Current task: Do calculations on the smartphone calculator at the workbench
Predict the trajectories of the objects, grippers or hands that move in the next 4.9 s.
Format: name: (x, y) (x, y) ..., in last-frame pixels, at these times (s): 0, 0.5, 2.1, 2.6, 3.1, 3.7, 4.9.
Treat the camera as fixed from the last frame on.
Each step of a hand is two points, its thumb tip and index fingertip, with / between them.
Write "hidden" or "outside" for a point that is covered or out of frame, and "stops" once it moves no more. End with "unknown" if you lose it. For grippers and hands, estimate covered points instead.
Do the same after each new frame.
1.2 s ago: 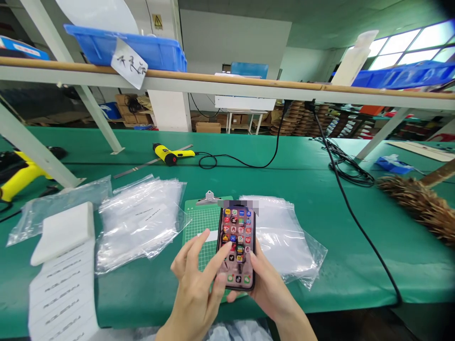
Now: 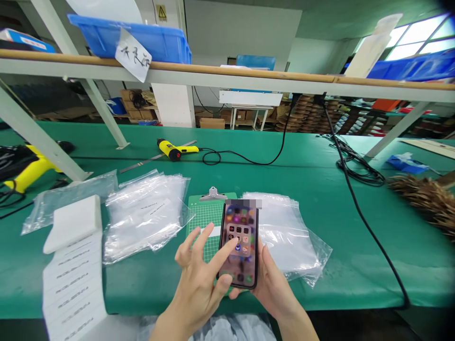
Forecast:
black smartphone: (239, 246) (239, 245) hidden hidden hidden (253, 238) (248, 243)
left hand: (227, 273)/(234, 242) (213, 268)/(219, 241) (166, 254)/(170, 239) (158, 255)/(163, 253) (170, 260)/(175, 250) (215, 274)/(230, 258) (224, 295)/(239, 269)

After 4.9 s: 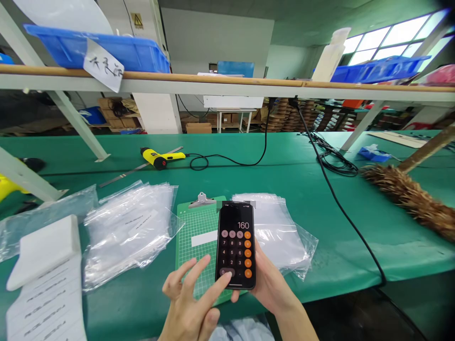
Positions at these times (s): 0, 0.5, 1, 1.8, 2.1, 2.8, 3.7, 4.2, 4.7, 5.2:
left hand: (215, 303)/(229, 274) (207, 319)/(219, 280) (203, 303)/(216, 281) (215, 293)/(230, 268) (210, 298)/(225, 272) (207, 302)/(222, 275) (198, 310)/(209, 292) unknown
right hand: (250, 250)/(238, 223) (250, 247)/(235, 228) (251, 232)/(230, 238) (251, 239)/(227, 240) (241, 273)/(229, 239) (239, 279)/(229, 244) (241, 280)/(228, 242) stops

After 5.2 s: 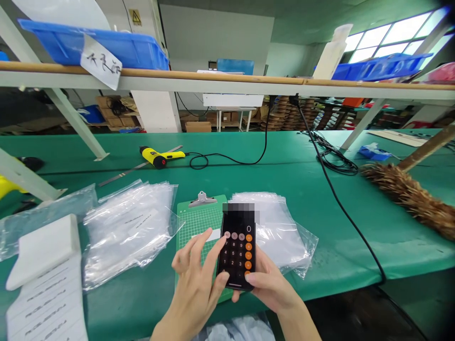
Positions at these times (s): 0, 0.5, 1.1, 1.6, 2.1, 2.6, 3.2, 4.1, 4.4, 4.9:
left hand: (219, 267)/(224, 245) (212, 282)/(226, 264) (215, 298)/(232, 278) (216, 284)/(228, 258) (212, 280)/(224, 256) (213, 301)/(230, 278) (212, 303)/(227, 279) (215, 300)/(228, 277) (202, 294)/(201, 321) (196, 288)/(192, 322)
right hand: (245, 280)/(231, 241) (244, 278)/(231, 243) (239, 262)/(233, 243) (242, 273)/(231, 242) (242, 277)/(230, 243) (236, 263)/(230, 242) (236, 263)/(229, 241) (241, 276)/(231, 243) (243, 262)/(232, 241) (248, 240)/(231, 239)

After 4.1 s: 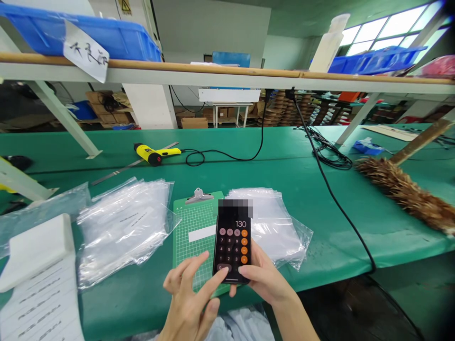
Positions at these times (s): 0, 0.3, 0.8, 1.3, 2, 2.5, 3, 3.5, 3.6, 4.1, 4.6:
left hand: (212, 295)/(224, 272) (199, 289)/(198, 315) (192, 284)/(189, 316) (197, 283)/(201, 301) (214, 279)/(218, 248) (198, 281)/(209, 265) (202, 277)/(211, 263) (203, 277)/(215, 260) (202, 277)/(215, 260) (206, 268)/(217, 246) (213, 262)/(222, 237)
right hand: (236, 271)/(227, 239) (239, 257)/(228, 236) (244, 235)/(227, 234) (251, 233)/(228, 233) (237, 271)/(226, 237) (238, 269)/(226, 237) (237, 274)/(226, 239) (235, 278)/(227, 236) (233, 279)/(230, 230) (237, 279)/(229, 230) (236, 283)/(230, 230)

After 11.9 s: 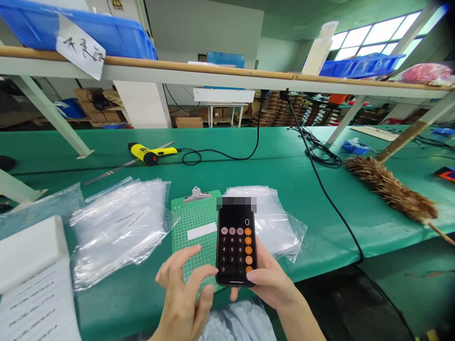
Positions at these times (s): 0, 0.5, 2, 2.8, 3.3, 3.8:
left hand: (207, 280)/(215, 269) (222, 288)/(231, 256) (216, 294)/(227, 271) (215, 281)/(217, 246) (201, 273)/(206, 281) (196, 273)/(202, 288)
right hand: (246, 279)/(234, 231) (246, 279)/(235, 233) (253, 236)/(233, 229) (245, 273)/(232, 234) stops

